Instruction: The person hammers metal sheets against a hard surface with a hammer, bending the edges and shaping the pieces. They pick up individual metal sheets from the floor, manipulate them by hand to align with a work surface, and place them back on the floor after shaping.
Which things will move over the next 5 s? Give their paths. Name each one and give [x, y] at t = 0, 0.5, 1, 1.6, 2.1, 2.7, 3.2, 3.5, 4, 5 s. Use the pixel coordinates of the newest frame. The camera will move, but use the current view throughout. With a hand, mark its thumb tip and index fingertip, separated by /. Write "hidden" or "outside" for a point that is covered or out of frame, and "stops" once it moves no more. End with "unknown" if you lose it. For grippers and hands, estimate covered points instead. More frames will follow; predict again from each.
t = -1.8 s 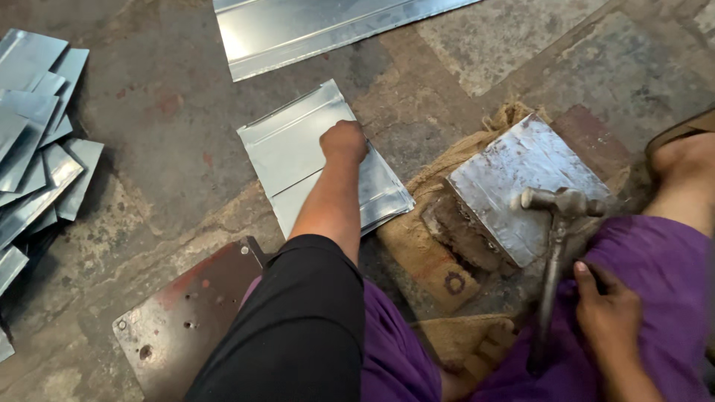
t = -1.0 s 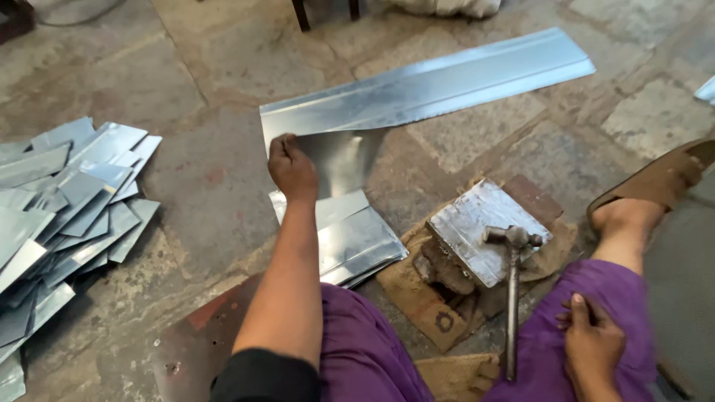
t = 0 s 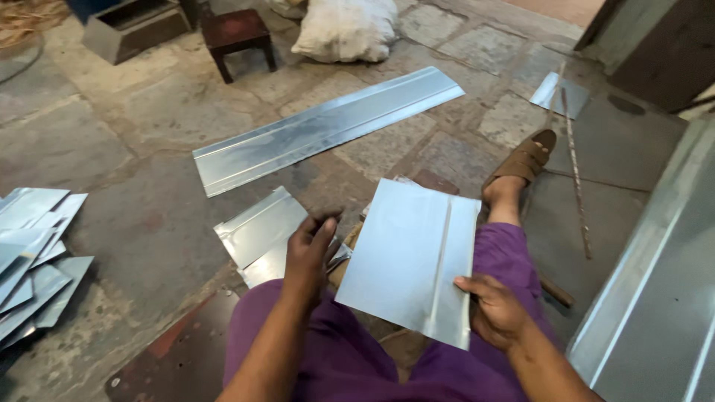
small rectangular metal sheet: [411, 259] [383, 217] [362, 236] [363, 234] [365, 234] [363, 235] [365, 232] [364, 233] [361, 232] [361, 228]
ball-peen hammer: [424, 244] [424, 244] [445, 232] [448, 228] [612, 168] [588, 147] [437, 223] [563, 166] [461, 182] [570, 209]
left hand: [341, 226]/[347, 222] [354, 221]/[339, 220] [341, 238]/[324, 232] [343, 237]/[326, 232] [344, 236]/[326, 233] [343, 237]/[325, 233] [344, 234]/[327, 226] [343, 236]/[327, 220] stops
right hand: [462, 278]/[444, 281] [439, 234]/[433, 236] [443, 253]/[446, 254] [438, 243]/[443, 234] [534, 179]/[537, 181] [535, 172]/[536, 179] [432, 229]/[443, 223] [550, 142]/[541, 155] [462, 200]/[474, 205] [519, 196]/[516, 193]

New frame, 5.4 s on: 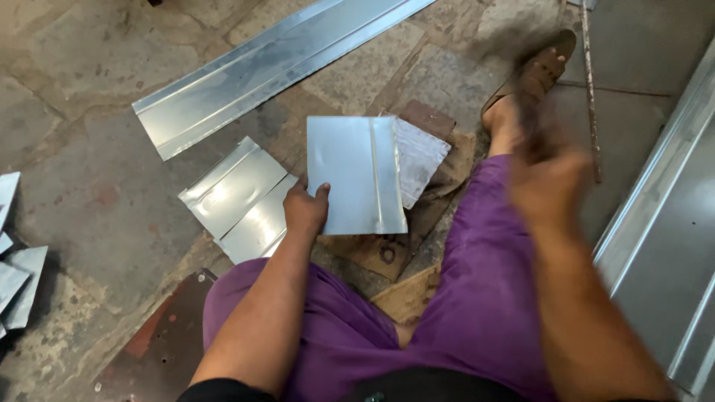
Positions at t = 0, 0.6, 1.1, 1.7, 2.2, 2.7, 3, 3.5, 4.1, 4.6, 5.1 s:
small rectangular metal sheet: [355, 175] [356, 172] [356, 171] [350, 168] [345, 164] [342, 161] [342, 163] [347, 163] [362, 182] [359, 175] [357, 177]
ball-peen hammer: [527, 103] [455, 156] [484, 180] [666, 204] [645, 92] [460, 164] [633, 176] [459, 162] [429, 165] [429, 177] [433, 188]
right hand: [516, 136]/[530, 149] [457, 185]/[465, 163] [466, 203]/[471, 177] [537, 182]/[543, 162] [590, 140]/[585, 133] [460, 196]/[468, 181] [623, 185]/[611, 171] [464, 198]/[475, 181] [438, 181]/[445, 157] [438, 192]/[442, 173] [442, 211]/[445, 193]

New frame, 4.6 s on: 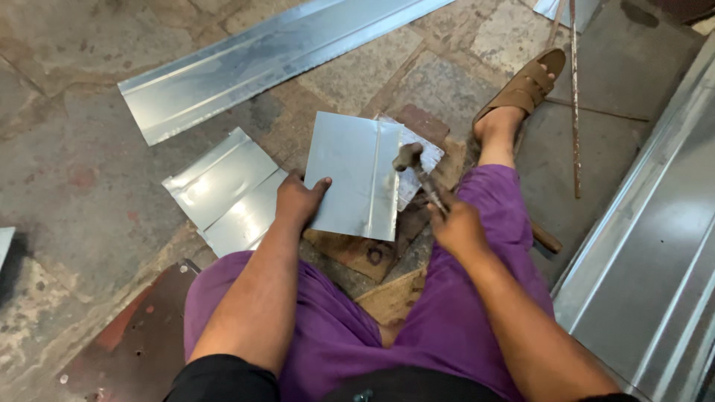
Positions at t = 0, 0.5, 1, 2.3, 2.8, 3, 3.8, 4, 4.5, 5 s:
ball-peen hammer: [425, 182] [427, 193] [447, 215] [678, 143] [430, 140] [491, 62] [568, 52] [425, 150] [608, 90] [572, 25]
left hand: [329, 181]/[306, 178] [326, 183]/[305, 180] [323, 165]/[324, 163] [340, 181]/[311, 179] [341, 181]/[314, 175] [341, 181]/[314, 178] [342, 178]/[315, 173] stops
right hand: [433, 197]/[437, 178] [434, 216]/[437, 198] [442, 217]/[440, 219] [576, 140]/[590, 117] [429, 147]/[435, 130] [479, 91]/[488, 82] [517, 96]/[535, 79] [432, 157]/[439, 145] [548, 107]/[534, 119] [540, 78]/[543, 87]

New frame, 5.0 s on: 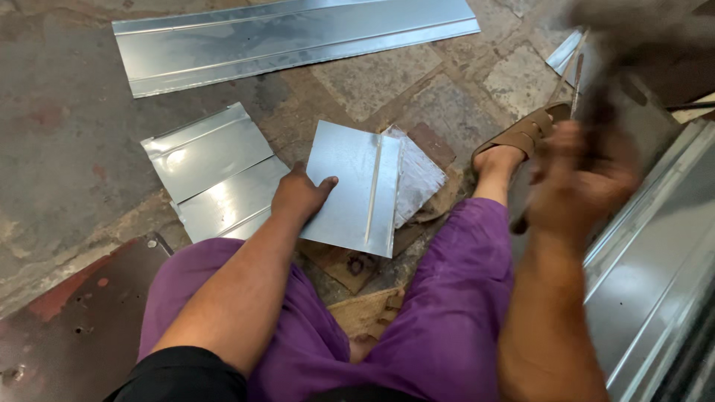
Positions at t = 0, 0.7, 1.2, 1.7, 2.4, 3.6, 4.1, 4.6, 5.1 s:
small rectangular metal sheet: [351, 189] [350, 189] [347, 189] [348, 185] [352, 180] [355, 172] [352, 174] stops
ball-peen hammer: [598, 95] [626, 124] [479, 145] [417, 200] [425, 201] [499, 197] [630, 223] [542, 141] [421, 210]
right hand: [559, 136]/[556, 144] [577, 148]/[568, 155] [471, 171]/[484, 179] [424, 214]/[432, 200] [432, 215]/[441, 200] [469, 214]/[470, 215] [637, 216]/[607, 219] [525, 188]/[522, 197] [430, 225]/[435, 217]

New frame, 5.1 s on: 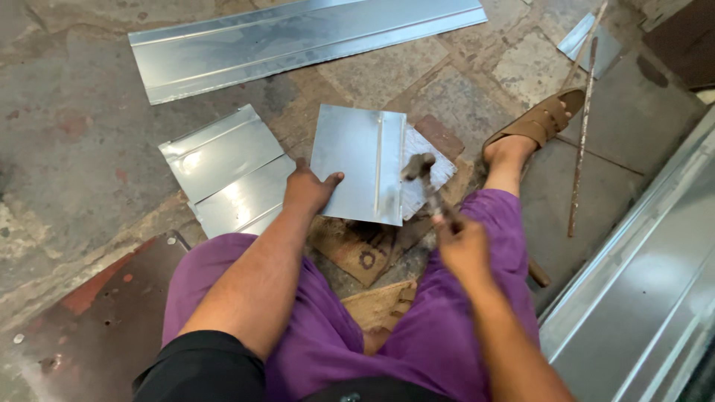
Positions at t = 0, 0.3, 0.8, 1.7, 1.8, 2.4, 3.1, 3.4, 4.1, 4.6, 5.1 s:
small rectangular metal sheet: [357, 164] [360, 162] [355, 163] [356, 157] [357, 158] [349, 151] [349, 150] [349, 149] [362, 166] [362, 168] [371, 179]
ball-peen hammer: [430, 195] [628, 190] [482, 162] [644, 203] [625, 229] [634, 206] [584, 196] [429, 218] [583, 157] [467, 145] [491, 161]
left hand: [343, 172]/[306, 161] [345, 176]/[309, 164] [342, 174]/[305, 165] [340, 171]/[303, 162] [341, 171]/[303, 163] [334, 167]/[298, 162] [335, 165]/[295, 161] [333, 165]/[295, 159] [340, 168]/[307, 160] [340, 171]/[309, 161] [349, 176]/[320, 164]
right hand: [439, 210]/[444, 202] [634, 190]/[598, 198] [484, 186]/[484, 191] [604, 223]/[592, 203] [536, 233]/[532, 216] [553, 229]/[550, 204] [528, 232]/[526, 214] [437, 246]/[441, 230] [547, 200]/[538, 191] [461, 180]/[464, 170] [487, 177]/[488, 179]

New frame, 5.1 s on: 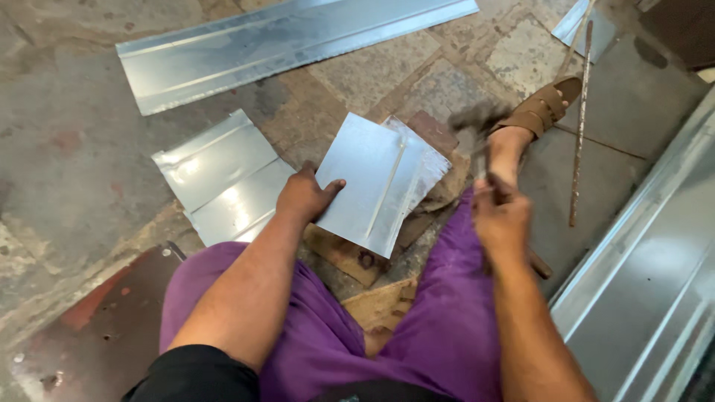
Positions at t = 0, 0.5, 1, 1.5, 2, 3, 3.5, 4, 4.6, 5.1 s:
small rectangular metal sheet: [366, 184] [364, 183] [373, 183] [372, 182] [375, 179] [376, 177] [375, 176] [372, 167] stops
ball-peen hammer: [486, 162] [496, 141] [487, 176] [617, 165] [569, 80] [450, 173] [645, 148] [590, 89] [498, 121] [418, 187]
right hand: [483, 178]/[484, 180] [476, 163]/[474, 164] [472, 188]/[469, 193] [562, 176]/[543, 174] [533, 131]/[529, 137] [454, 191]/[460, 176] [592, 157]/[583, 162] [554, 141]/[553, 141] [500, 164]/[504, 175] [433, 206]/[434, 197]

